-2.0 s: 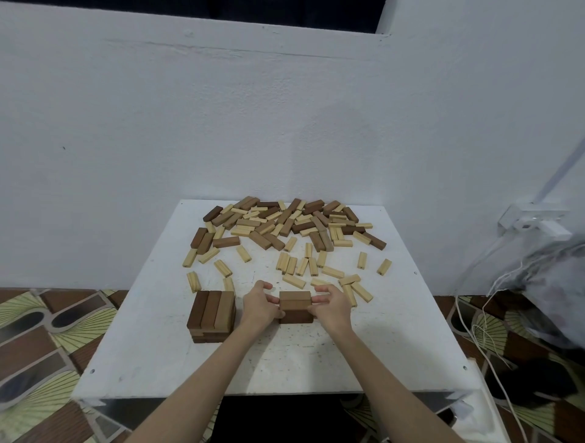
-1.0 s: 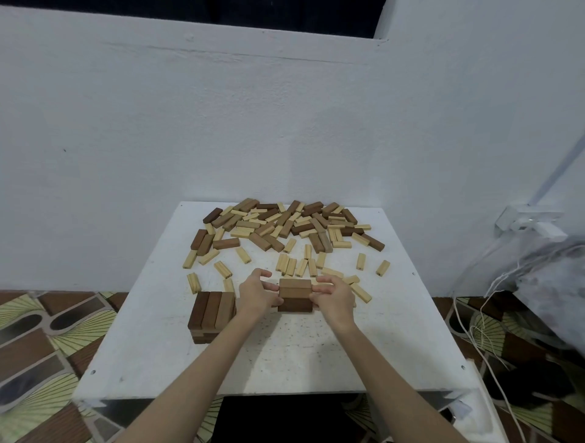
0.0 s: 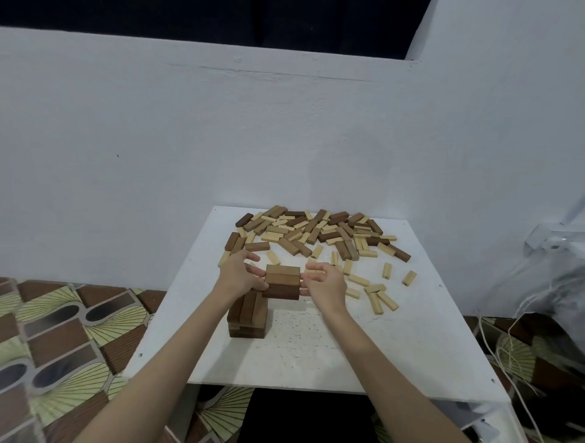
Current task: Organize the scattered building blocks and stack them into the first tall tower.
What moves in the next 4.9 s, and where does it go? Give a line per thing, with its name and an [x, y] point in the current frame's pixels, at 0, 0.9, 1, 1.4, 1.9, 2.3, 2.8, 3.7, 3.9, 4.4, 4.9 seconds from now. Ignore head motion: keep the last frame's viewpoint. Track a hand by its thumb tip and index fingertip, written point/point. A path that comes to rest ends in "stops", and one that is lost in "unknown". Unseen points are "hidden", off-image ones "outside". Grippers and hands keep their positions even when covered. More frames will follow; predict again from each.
row of three brown wooden blocks: [282, 281] [250, 299] stops
left hand: [267, 287]/[259, 263] [232, 308]/[228, 280] [233, 307]/[228, 281] [234, 307]/[229, 281] [244, 296]/[233, 264] [248, 333]/[253, 260] [246, 330]/[252, 261] [235, 248]/[223, 280] [236, 249]/[225, 276] [239, 255]/[228, 279] [248, 332]/[247, 260]
right hand: [308, 281]/[307, 268] [277, 295]/[275, 284] [277, 296]/[274, 285] [277, 296]/[275, 285] [281, 292]/[279, 267] [254, 337]/[259, 258] [249, 330]/[258, 256] [270, 252]/[275, 269] [266, 254]/[261, 268] [260, 258]/[259, 275] [249, 334]/[257, 254]

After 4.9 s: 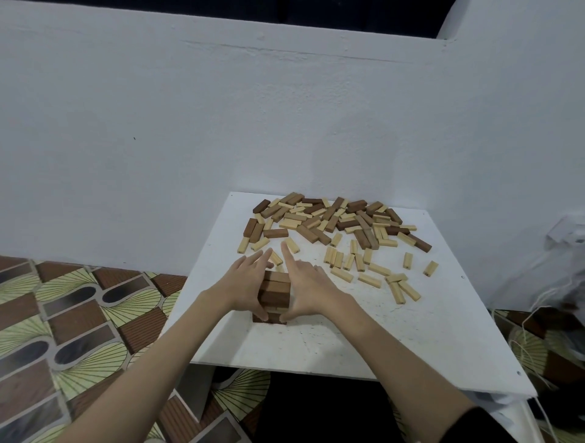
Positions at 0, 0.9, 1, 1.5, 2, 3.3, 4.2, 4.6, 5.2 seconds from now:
small pale wooden block: [369, 280] [369, 280] [369, 280] [369, 280] [369, 280] [368, 280] [365, 252] hidden hidden
small pale wooden block: [409, 290] [409, 290] [409, 290] [409, 290] [409, 290] hidden [432, 270] hidden hidden
small pale wooden block: [408, 260] [408, 260] [408, 260] [408, 260] [408, 260] [408, 260] [416, 251] hidden hidden
bunch of small pale wooden blocks: [339, 258] [339, 258] [339, 258] [339, 258] [339, 258] [342, 256] [312, 258] stops
left hand: [273, 317]/[271, 246] [274, 313]/[275, 247] [274, 314]/[274, 247] [267, 250]/[251, 243] [246, 265]/[257, 265] [343, 265]/[342, 256] [356, 256]/[351, 240] [358, 252]/[340, 237] [377, 257]/[371, 252]
right hand: [275, 319]/[283, 240] [277, 313]/[275, 240] [276, 314]/[275, 240] [296, 291]/[309, 239] [303, 272]/[274, 278] [382, 282]/[385, 269] [390, 256]/[386, 253] [391, 251]/[393, 238] [378, 240]/[373, 215]

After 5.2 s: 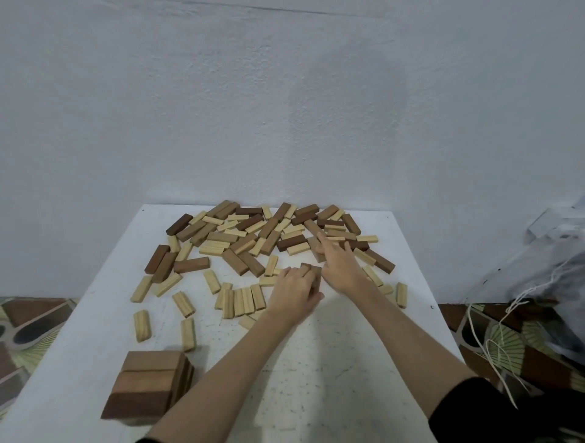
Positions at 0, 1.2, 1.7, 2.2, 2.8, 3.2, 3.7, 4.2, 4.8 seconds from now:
pair of brown wooden blocks: [310, 274] [295, 348] [283, 345] stops
brown wooden block: [316, 248] [318, 326] [311, 342] [305, 349] stops
left hand: [324, 291]/[316, 283] [281, 356]/[288, 326] [300, 364]/[267, 320] [287, 388]/[271, 310] [294, 379]/[284, 304] [292, 376]/[285, 308] stops
right hand: [327, 264]/[321, 229] [331, 335]/[321, 332] [312, 355]/[326, 310] [318, 375]/[312, 310] [296, 386]/[298, 302] [291, 381]/[294, 307] stops

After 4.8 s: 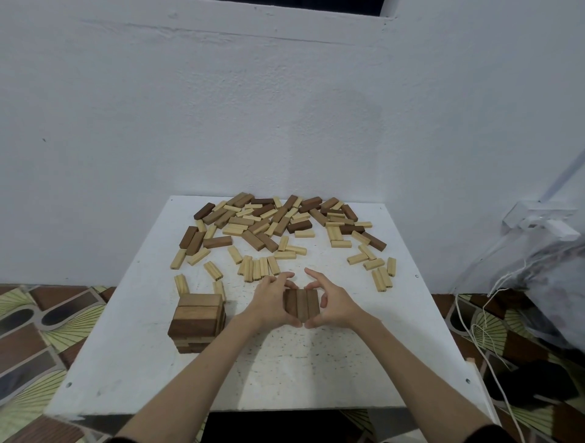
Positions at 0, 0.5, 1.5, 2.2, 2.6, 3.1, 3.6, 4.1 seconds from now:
pair of brown wooden blocks: [296, 303] [298, 300] [267, 282] [201, 300] [187, 308] [187, 309] stops
brown wooden block: [313, 303] [314, 300] [286, 282] [222, 300] [208, 307] stops
left hand: [304, 322]/[294, 272] [306, 319]/[295, 269] [273, 303]/[271, 242] [206, 320]/[207, 256] [190, 329]/[193, 260] [190, 331]/[194, 266] [191, 330]/[197, 266] [196, 336]/[204, 258]
right hand: [304, 326]/[304, 269] [305, 322]/[306, 266] [271, 305]/[275, 240] [201, 323]/[212, 253] [185, 332]/[197, 261] [188, 332]/[200, 262] [187, 336]/[202, 260] [194, 344]/[198, 260]

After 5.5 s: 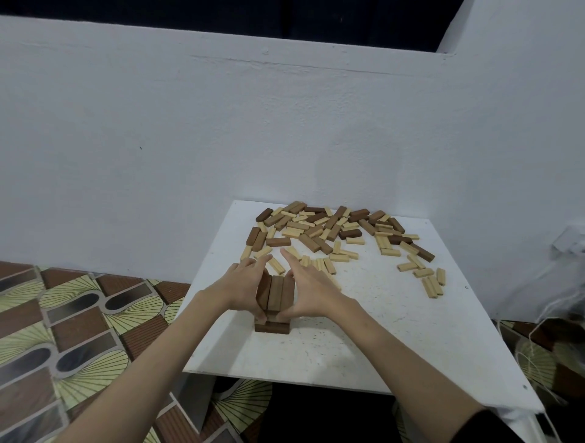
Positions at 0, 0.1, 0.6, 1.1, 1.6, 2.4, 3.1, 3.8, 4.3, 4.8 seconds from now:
left hand: [269, 319]/[272, 253] [270, 319]/[271, 251] [268, 314]/[259, 250] [263, 239]/[251, 272] [268, 239]/[256, 270] [280, 319]/[282, 254] [282, 315]/[283, 253] [268, 315]/[272, 251] [268, 318]/[271, 252] [256, 250]/[250, 268]
right hand: [272, 318]/[280, 245] [267, 318]/[278, 244] [273, 305]/[297, 239] [305, 241]/[305, 265] [300, 240]/[302, 265] [274, 320]/[289, 241] [275, 318]/[285, 241] [266, 318]/[278, 241] [267, 320]/[278, 242] [285, 261]/[315, 244]

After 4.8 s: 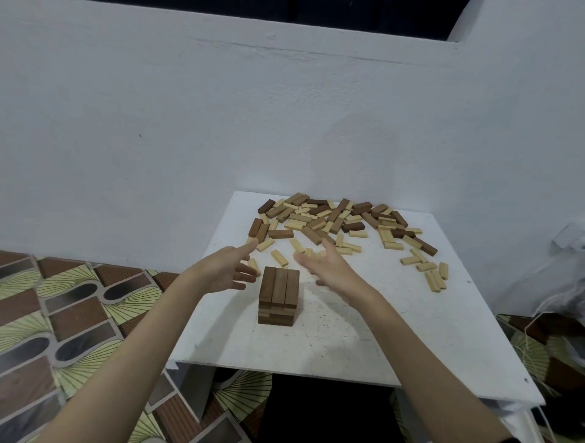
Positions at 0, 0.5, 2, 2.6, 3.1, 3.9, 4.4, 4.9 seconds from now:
small pale wooden block: [280, 258] [280, 258] [280, 258] [296, 264] hidden hidden hidden hidden
bunch of small pale wooden blocks: hidden hidden [328, 256] [358, 258] [359, 257] [362, 256] [364, 259] [374, 257]
dark brown wooden block: [261, 232] [261, 232] [261, 232] [261, 232] [261, 232] [270, 243] [273, 242] [277, 241]
dark brown wooden block: [255, 227] [255, 227] [255, 227] [255, 227] [255, 227] [260, 230] [266, 231] [272, 233]
left hand: [261, 242]/[255, 260] [263, 232]/[255, 268] [275, 244]/[263, 222] [251, 242]/[255, 229] [243, 237]/[250, 223] [263, 245]/[268, 233] [308, 215]/[306, 202] [328, 251]/[313, 236]
right hand: [292, 253]/[321, 237] [307, 237]/[308, 265] [289, 254]/[289, 240] [300, 257]/[298, 238] [260, 266]/[249, 253] [331, 277]/[320, 272] [361, 266]/[359, 268] [376, 284]/[362, 273]

